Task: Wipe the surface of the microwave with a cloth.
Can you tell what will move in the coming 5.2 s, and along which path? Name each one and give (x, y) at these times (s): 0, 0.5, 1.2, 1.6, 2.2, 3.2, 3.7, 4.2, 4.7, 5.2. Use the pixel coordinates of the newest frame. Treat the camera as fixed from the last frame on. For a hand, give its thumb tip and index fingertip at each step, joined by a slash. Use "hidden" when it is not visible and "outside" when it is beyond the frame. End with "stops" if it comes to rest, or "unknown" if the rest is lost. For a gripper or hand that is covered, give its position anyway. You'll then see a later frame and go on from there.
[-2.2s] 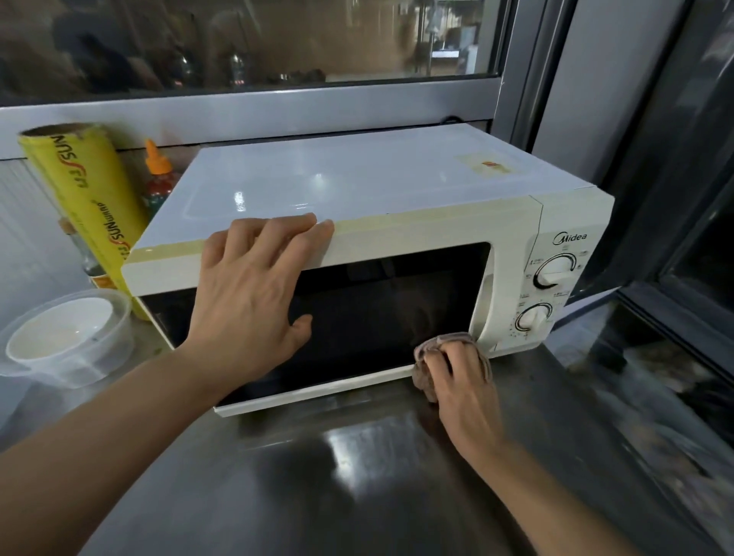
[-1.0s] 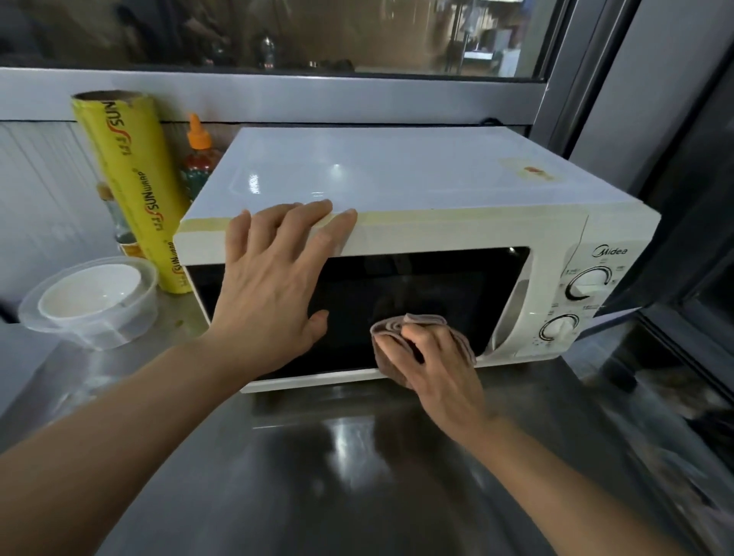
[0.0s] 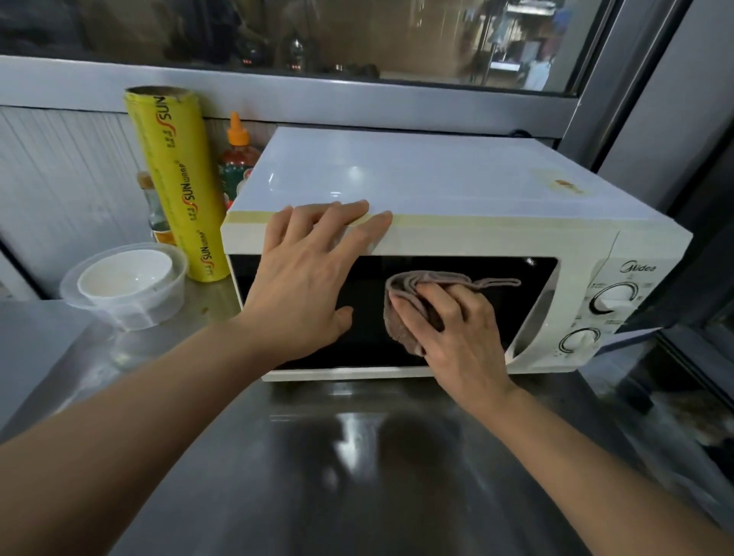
brown-grey cleaning cloth: (427, 303) (430, 317) (485, 354) (513, 299) (595, 263) (563, 334) (539, 354) (610, 334) (660, 272) (632, 320)
left hand: (349, 313)/(380, 210) (347, 312)/(381, 210) (381, 298)/(384, 216) (458, 298)/(484, 220) (496, 290)/(533, 206) (488, 296)/(521, 215) (487, 296)/(518, 214) (492, 297)/(523, 217) (519, 298)/(556, 217) (532, 292)/(556, 214)
right hand: (426, 314)/(399, 285) (433, 329)/(402, 304) (506, 391)/(480, 365) (544, 318)/(518, 278) (583, 297)/(620, 236) (548, 333)/(585, 315) (522, 348)/(558, 337) (587, 343)/(630, 307) (656, 289)/(684, 262) (618, 325)/(655, 314)

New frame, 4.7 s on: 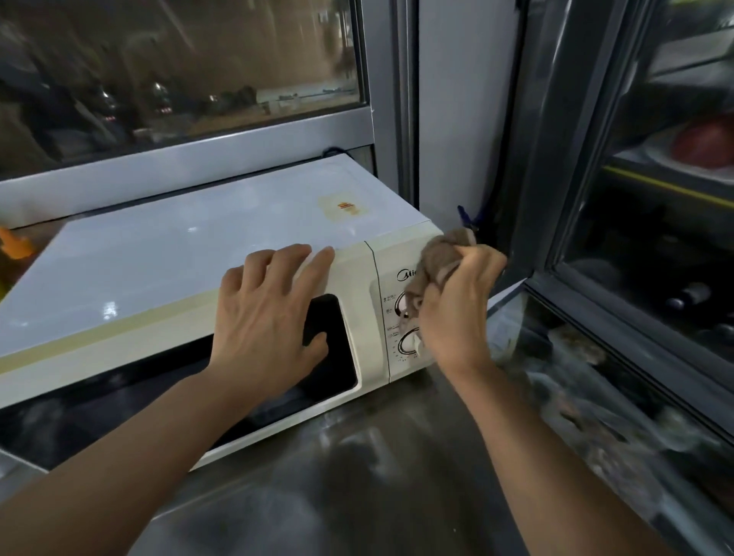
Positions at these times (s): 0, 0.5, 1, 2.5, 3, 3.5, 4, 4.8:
brown-grey cleaning cloth: (437, 268) (439, 314) (400, 338) (438, 341) (394, 390) (392, 390) (344, 409) (345, 408)
left hand: (317, 338)/(321, 253) (323, 330)/(320, 251) (327, 330)/(319, 251) (327, 330)/(320, 250) (281, 347)/(268, 249) (203, 391)/(180, 296) (203, 392)/(181, 299) (104, 409)/(119, 320)
right hand: (439, 284)/(450, 254) (432, 321)/(452, 303) (395, 358)/(398, 330) (432, 349)/(432, 339) (397, 401)/(400, 372) (400, 395)/(405, 373) (343, 400)/(361, 396) (343, 399)/(360, 389)

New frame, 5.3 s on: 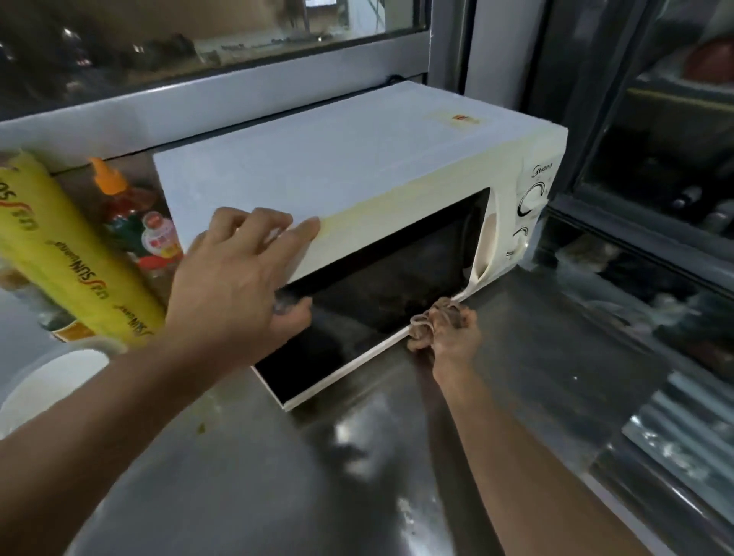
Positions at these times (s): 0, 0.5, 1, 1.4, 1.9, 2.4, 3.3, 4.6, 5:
brown-grey cleaning cloth: (434, 322) (433, 323) (410, 334) (311, 396) (338, 381) (270, 414) (247, 358) (157, 533) outside
left hand: (308, 299)/(307, 224) (306, 302)/(304, 224) (309, 295)/(302, 219) (235, 346)/(227, 248) (192, 351)/(227, 245) (155, 321)/(203, 233) (136, 320)/(192, 230) outside outside
right hand: (427, 317)/(440, 305) (433, 314)/(436, 309) (406, 333)/(416, 320) (312, 385)/(325, 381) (342, 373)/(347, 367) (289, 406)/(273, 402) (236, 354)/(268, 344) (177, 550)/(113, 524) outside

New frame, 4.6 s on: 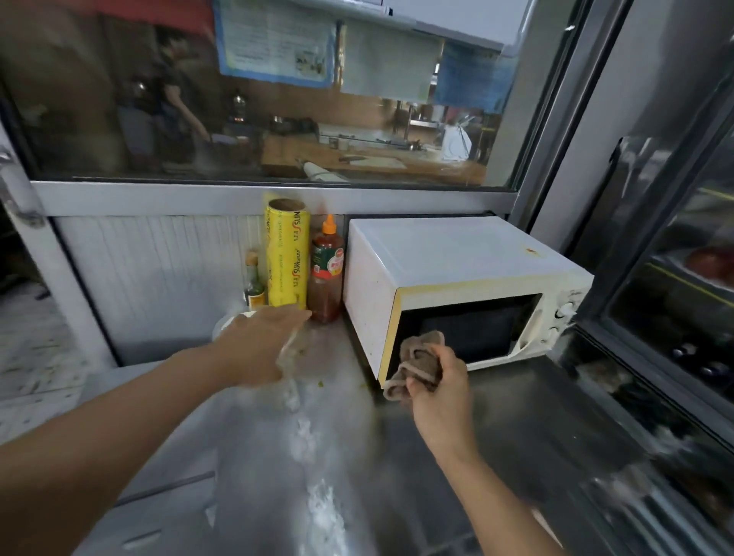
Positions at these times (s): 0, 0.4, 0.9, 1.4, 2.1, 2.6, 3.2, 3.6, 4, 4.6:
brown-grey cleaning cloth: (417, 363) (386, 360) (277, 354) (298, 414) (373, 292) (394, 283) (393, 292) (376, 302) (365, 282) (362, 252)
left hand: (283, 366)/(311, 305) (207, 395)/(238, 326) (147, 341)/(189, 295) (221, 336)/(260, 297) (318, 275)/(349, 246) (336, 259)/(374, 235) (334, 241)/(364, 235) (328, 245)/(370, 228) (324, 246)/(371, 227) (321, 246)/(367, 230)
right hand: (412, 377)/(415, 351) (389, 373)/(378, 339) (289, 368)/(275, 341) (303, 435)/(295, 397) (368, 313)/(373, 287) (386, 301)/(391, 271) (380, 310)/(385, 292) (368, 319)/(375, 311) (356, 301)/(368, 297) (355, 272)/(359, 264)

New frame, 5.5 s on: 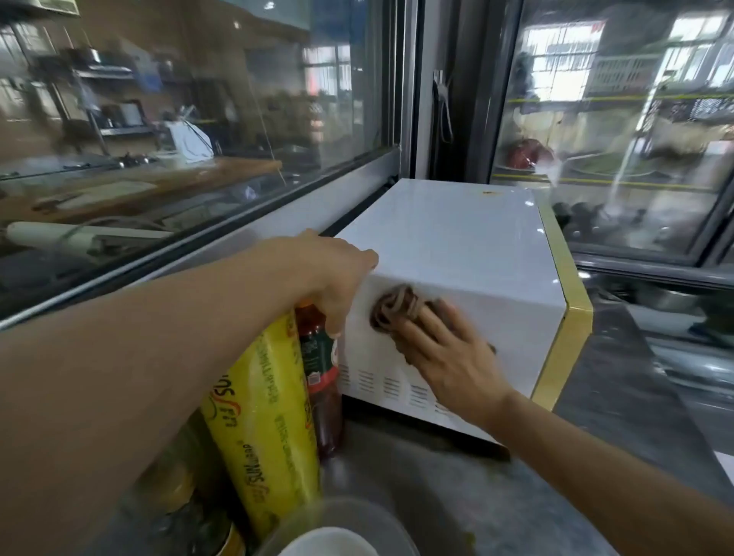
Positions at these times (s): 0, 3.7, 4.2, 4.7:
brown-grey cleaning cloth: (397, 310) hidden hidden (381, 389)

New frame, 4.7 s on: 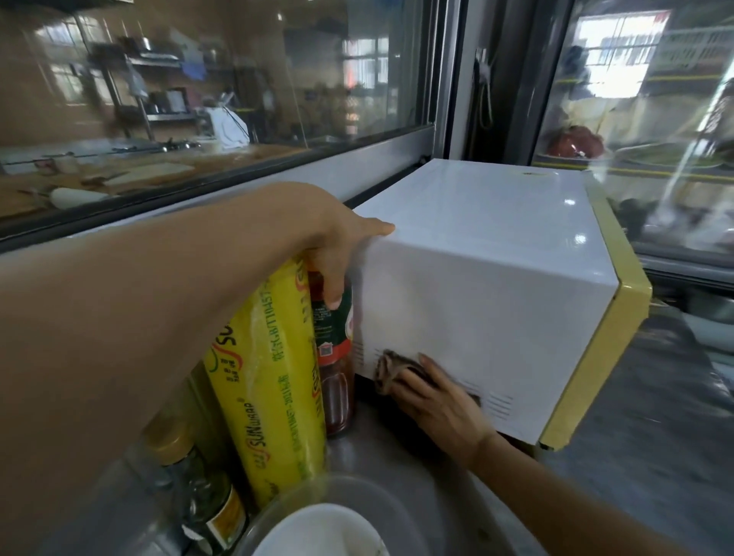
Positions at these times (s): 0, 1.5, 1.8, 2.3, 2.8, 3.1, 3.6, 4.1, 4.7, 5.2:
brown-grey cleaning cloth: (397, 373) (601, 332) (574, 380) (549, 424) (601, 488) (542, 543) (518, 489) (412, 453) (437, 450) (517, 546)
left hand: (331, 301)/(391, 221) (421, 327)/(459, 228) (421, 326)/(457, 228) (418, 322)/(457, 229) (417, 361)/(448, 250) (409, 470)/(424, 352) (415, 462)/(409, 373) (392, 460)/(390, 374) (384, 488)/(379, 401) (423, 525)/(416, 425)
right hand: (420, 409)/(387, 390) (590, 311)/(632, 308) (560, 359)/(599, 357) (532, 409)/(564, 408) (599, 517)/(603, 456) outside/(529, 487) (519, 508)/(501, 459) (423, 473)/(399, 429) (448, 471)/(423, 432) outside/(498, 535)

